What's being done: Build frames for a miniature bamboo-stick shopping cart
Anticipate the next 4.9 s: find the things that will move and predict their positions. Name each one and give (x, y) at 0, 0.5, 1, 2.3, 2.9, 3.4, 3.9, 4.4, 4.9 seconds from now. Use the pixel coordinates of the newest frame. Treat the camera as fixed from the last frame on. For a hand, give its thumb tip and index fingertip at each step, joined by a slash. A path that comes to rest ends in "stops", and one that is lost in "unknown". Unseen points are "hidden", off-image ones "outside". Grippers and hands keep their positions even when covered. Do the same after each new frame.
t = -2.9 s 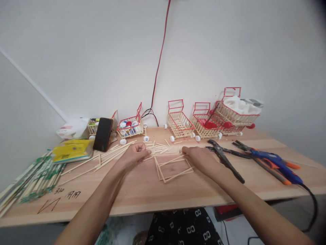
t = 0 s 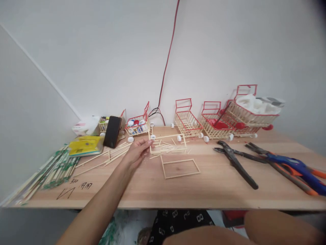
rectangular bamboo-stick frame: (168, 144) (170, 151) (174, 159) (157, 172) (156, 172) (150, 174) (145, 174) stops
left hand: (152, 142)/(152, 144) (156, 147)/(156, 148) (161, 152)/(158, 154) (153, 154)/(152, 156) (153, 154)/(152, 155) (154, 155)/(154, 157) stops

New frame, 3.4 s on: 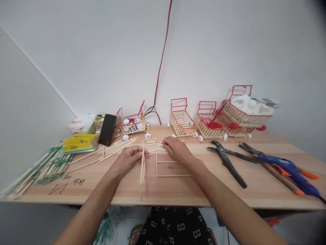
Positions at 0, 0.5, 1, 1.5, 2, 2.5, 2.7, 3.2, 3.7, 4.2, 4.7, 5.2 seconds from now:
rectangular bamboo-stick frame: (143, 171) (138, 171) (134, 171) (135, 171) (138, 172) (132, 168) (132, 168) stops
left hand: (147, 152)/(147, 155) (148, 153)/(148, 155) (148, 153)/(148, 155) (148, 153)/(149, 155) (147, 153)/(148, 154) (144, 150)/(145, 151) (143, 150)/(144, 150) (142, 150)/(143, 150) (141, 148)/(143, 149) stops
right hand: (165, 145)/(164, 147) (163, 147)/(162, 149) (161, 147)/(161, 150) (162, 147)/(161, 150) (162, 148)/(161, 150) (165, 147)/(164, 150) (167, 145)/(166, 149) (167, 145)/(166, 149) (174, 148)/(173, 150) (168, 156)/(168, 156) (162, 151)/(158, 151) (155, 155)/(152, 152)

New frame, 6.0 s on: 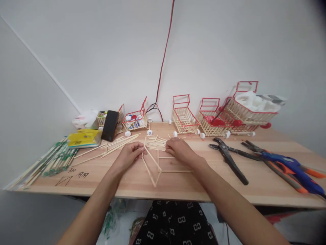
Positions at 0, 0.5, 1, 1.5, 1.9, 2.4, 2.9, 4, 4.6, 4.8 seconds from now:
rectangular bamboo-stick frame: (152, 165) (157, 161) (157, 164) (147, 168) (163, 164) (168, 159) (165, 166) (161, 162) (160, 154) (161, 149)
left hand: (146, 148)/(146, 151) (147, 150)/(146, 151) (147, 150)/(147, 150) (155, 149)/(155, 150) (154, 148)/(152, 149) (153, 149)/(151, 148) (153, 149)/(150, 153) (153, 151)/(152, 149) (149, 147)/(148, 147) (147, 145)/(147, 145)
right hand: (168, 150)/(169, 151) (171, 143)/(170, 145) (168, 143)/(167, 145) (159, 146)/(160, 148) (163, 144)/(163, 147) (167, 143)/(166, 146) (168, 146)/(168, 149) (175, 133)/(169, 132) (164, 147)/(166, 153) (166, 147)/(166, 151)

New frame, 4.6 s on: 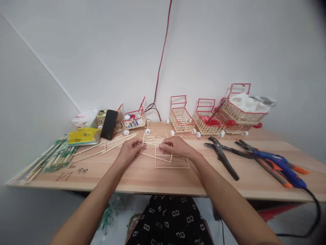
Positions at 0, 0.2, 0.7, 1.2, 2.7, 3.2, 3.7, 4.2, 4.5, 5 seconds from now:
rectangular bamboo-stick frame: (157, 151) (157, 147) (166, 127) (168, 127) (174, 123) stops
left hand: (147, 144)/(145, 145) (145, 142)/(145, 143) (153, 149)/(155, 150) (157, 150)/(158, 146) (169, 140)/(171, 141) (166, 144)/(167, 146) (173, 142)/(175, 143) (177, 138)/(177, 140) (176, 137)/(178, 136) (122, 146)/(121, 153)
right hand: (160, 144)/(163, 150) (162, 144)/(162, 148) (176, 124)/(173, 130) (177, 124)/(174, 129) (182, 120)/(178, 126) stops

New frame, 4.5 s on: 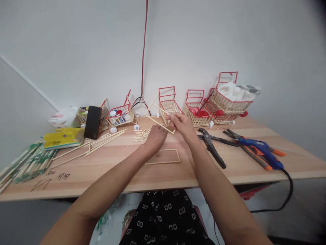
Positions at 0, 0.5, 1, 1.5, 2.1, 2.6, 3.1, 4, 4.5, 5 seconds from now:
rectangular bamboo-stick frame: (162, 118) (163, 118) (161, 122) (151, 130) (149, 137) (149, 134) (145, 132) (145, 133) (146, 134) (146, 128)
left hand: (166, 132)/(168, 130) (106, 147)/(105, 154) (84, 219)/(92, 208) (134, 131)/(133, 125) (136, 129)/(139, 130) (135, 127)/(137, 128) (134, 126)/(134, 125) (135, 125)/(135, 125) (135, 126)/(135, 125) (133, 124)/(133, 124)
right hand: (170, 114)/(167, 120) (170, 114)/(168, 120) (168, 116)/(165, 122) (160, 126)/(159, 132) (171, 116)/(165, 121) unknown

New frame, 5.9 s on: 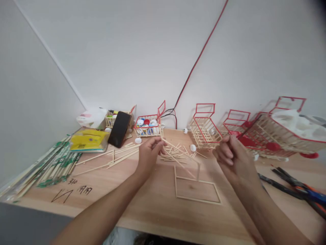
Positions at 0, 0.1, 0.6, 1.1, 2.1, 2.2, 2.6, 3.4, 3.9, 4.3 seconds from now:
rectangular bamboo-stick frame: (182, 159) (181, 167) (182, 170) (156, 160) (162, 162) (162, 162) (162, 161) (172, 171) (180, 175) (176, 175)
rectangular bamboo-stick frame: (197, 191) (197, 191) (197, 191) (197, 191) (197, 191) (197, 191) (198, 190) (193, 175) (190, 178) (195, 181)
left hand: (163, 142)/(166, 143) (166, 145)/(169, 144) (169, 150)/(172, 151) (167, 148)/(170, 147) (169, 148)/(170, 149) (169, 148)/(170, 148) (169, 148)/(170, 148) (170, 152)/(173, 152) (173, 156)/(175, 158) (172, 156)/(174, 157)
right hand: (229, 136)/(222, 143) (216, 132)/(210, 139) (189, 130)/(184, 133) (184, 151)/(181, 152) (192, 174)/(190, 176) (193, 176)/(191, 178) (196, 179)/(195, 182) (192, 163)/(191, 165) (189, 166)/(186, 163) (197, 168)/(194, 168)

